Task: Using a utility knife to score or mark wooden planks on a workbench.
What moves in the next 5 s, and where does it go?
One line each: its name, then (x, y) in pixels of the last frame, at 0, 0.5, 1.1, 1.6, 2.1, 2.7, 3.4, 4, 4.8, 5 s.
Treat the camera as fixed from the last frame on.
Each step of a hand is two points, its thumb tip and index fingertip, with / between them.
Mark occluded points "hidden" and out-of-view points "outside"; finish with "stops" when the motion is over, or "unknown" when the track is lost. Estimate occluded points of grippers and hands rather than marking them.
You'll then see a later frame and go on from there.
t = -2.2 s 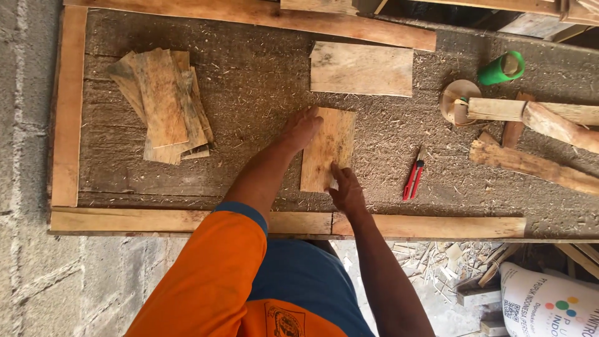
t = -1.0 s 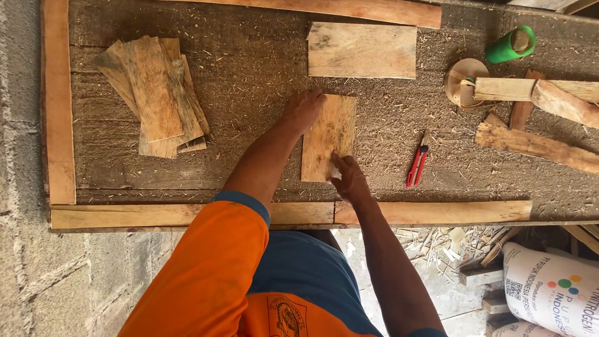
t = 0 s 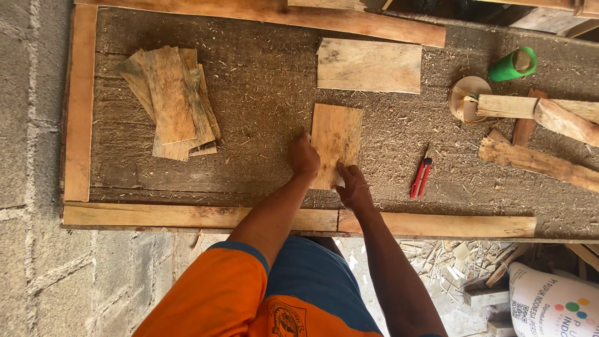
red utility knife: (422, 173) (422, 173) (422, 173) (427, 169) (383, 146) (345, 130) (344, 130) (344, 130) (344, 138) (343, 142)
left hand: (305, 140)/(308, 138) (307, 146)/(307, 136) (323, 172)/(327, 143) (330, 179)/(332, 140) (327, 183)/(329, 141) (328, 184)/(332, 140) stops
right hand: (335, 188)/(339, 161) (335, 188)/(337, 163) (334, 192)/(338, 166) (416, 179)/(438, 171) (386, 153)/(382, 146) (342, 144)/(353, 120) (336, 146)/(352, 119) (348, 151)/(349, 123) (349, 157)/(349, 133) (349, 160)/(348, 136)

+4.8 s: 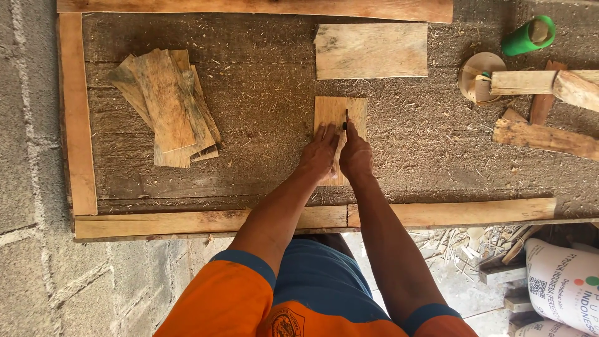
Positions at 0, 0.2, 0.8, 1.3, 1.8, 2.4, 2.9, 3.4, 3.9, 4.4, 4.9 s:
red utility knife: (345, 129) (345, 133) (344, 145) (346, 152) (346, 163) (345, 172) (345, 184) (345, 192) (344, 205) (354, 146) (347, 115)
right hand: (352, 148)/(351, 123) (352, 151)/(350, 126) (351, 159)/(347, 139) (352, 166)/(349, 146) (350, 179)/(348, 157) (349, 191)/(350, 165) (350, 199)/(348, 176) (350, 208)/(348, 185) (350, 223)/(348, 195) (357, 159)/(358, 139) (348, 128)/(352, 106)

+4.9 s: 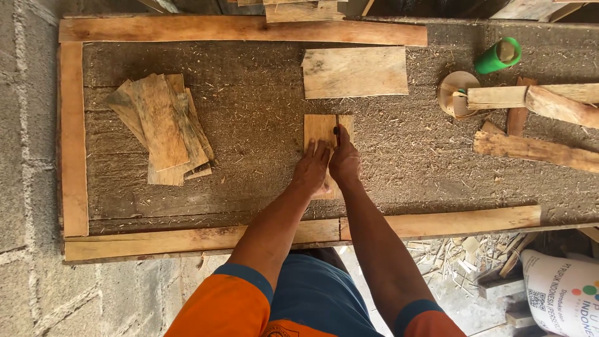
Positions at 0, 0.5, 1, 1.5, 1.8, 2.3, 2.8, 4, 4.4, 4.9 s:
red utility knife: (337, 134) (336, 134) (335, 148) (339, 214) (383, 186) (401, 194) stops
narrow tan wooden plank: (319, 154) (320, 155) (319, 157) (320, 155) (319, 154) (322, 160) (322, 160) (322, 160) (323, 160) (335, 163)
left hand: (329, 193)/(327, 146) (328, 192)/(329, 145) (329, 193)/(327, 146) (327, 190)/(328, 146) (326, 191)/(326, 147) (315, 190)/(294, 159) (314, 203)/(296, 167) (321, 205)/(304, 164) (316, 189)/(304, 172) (316, 182)/(325, 169)
right hand: (339, 146)/(342, 126) (338, 148)/(343, 127) (345, 162)/(338, 139) (347, 227)/(342, 206) (382, 196)/(387, 197) (353, 175)/(369, 167) (352, 165)/(355, 166) (351, 140)/(353, 135) (326, 176)/(335, 166) (332, 170)/(332, 168)

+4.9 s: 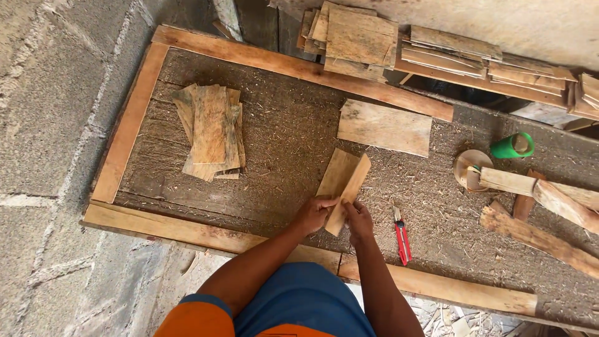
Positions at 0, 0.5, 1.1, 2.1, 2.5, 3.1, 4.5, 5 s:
narrow tan wooden plank: (349, 194) (342, 202) (336, 200) (377, 202) (372, 204) stops
thin stained wooden sheet: (334, 176) (327, 180) (321, 180) (216, 128) (213, 135) stops
left hand: (327, 208)/(338, 199) (311, 203)/(308, 191) (308, 202)/(302, 187) (229, 148)/(212, 146) (333, 157)/(333, 148) (336, 141)/(348, 132) (344, 142)/(359, 141) (329, 126)/(335, 108)
right hand: (344, 201)/(343, 201) (351, 209)/(347, 209) (345, 206)/(342, 206) (387, 211)/(390, 211) (384, 213)/(385, 213) (382, 213)/(380, 216) stops

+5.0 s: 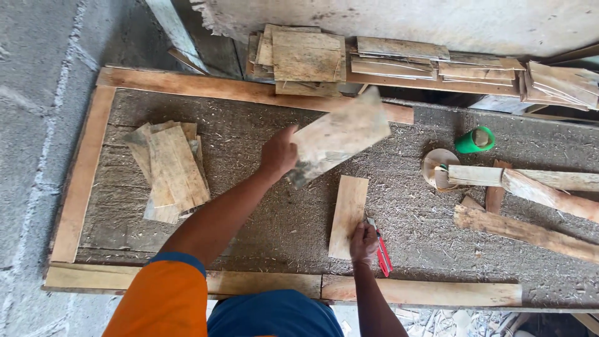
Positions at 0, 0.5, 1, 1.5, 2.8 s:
narrow tan wooden plank: (348, 217) (366, 218) (350, 225) (320, 213) (296, 223)
wide pale wooden sheet with dark stains: (337, 137) (269, 190) (259, 213) (254, 212) (312, 204)
left hand: (291, 146)/(294, 128) (295, 231)/(293, 224) (215, 234)/(208, 228) (208, 232)/(197, 223) (266, 212)/(265, 208)
right hand: (362, 223)/(358, 229) (377, 229)/(372, 230) (359, 238)/(356, 237) (328, 223)/(329, 223) (312, 215)/(309, 212)

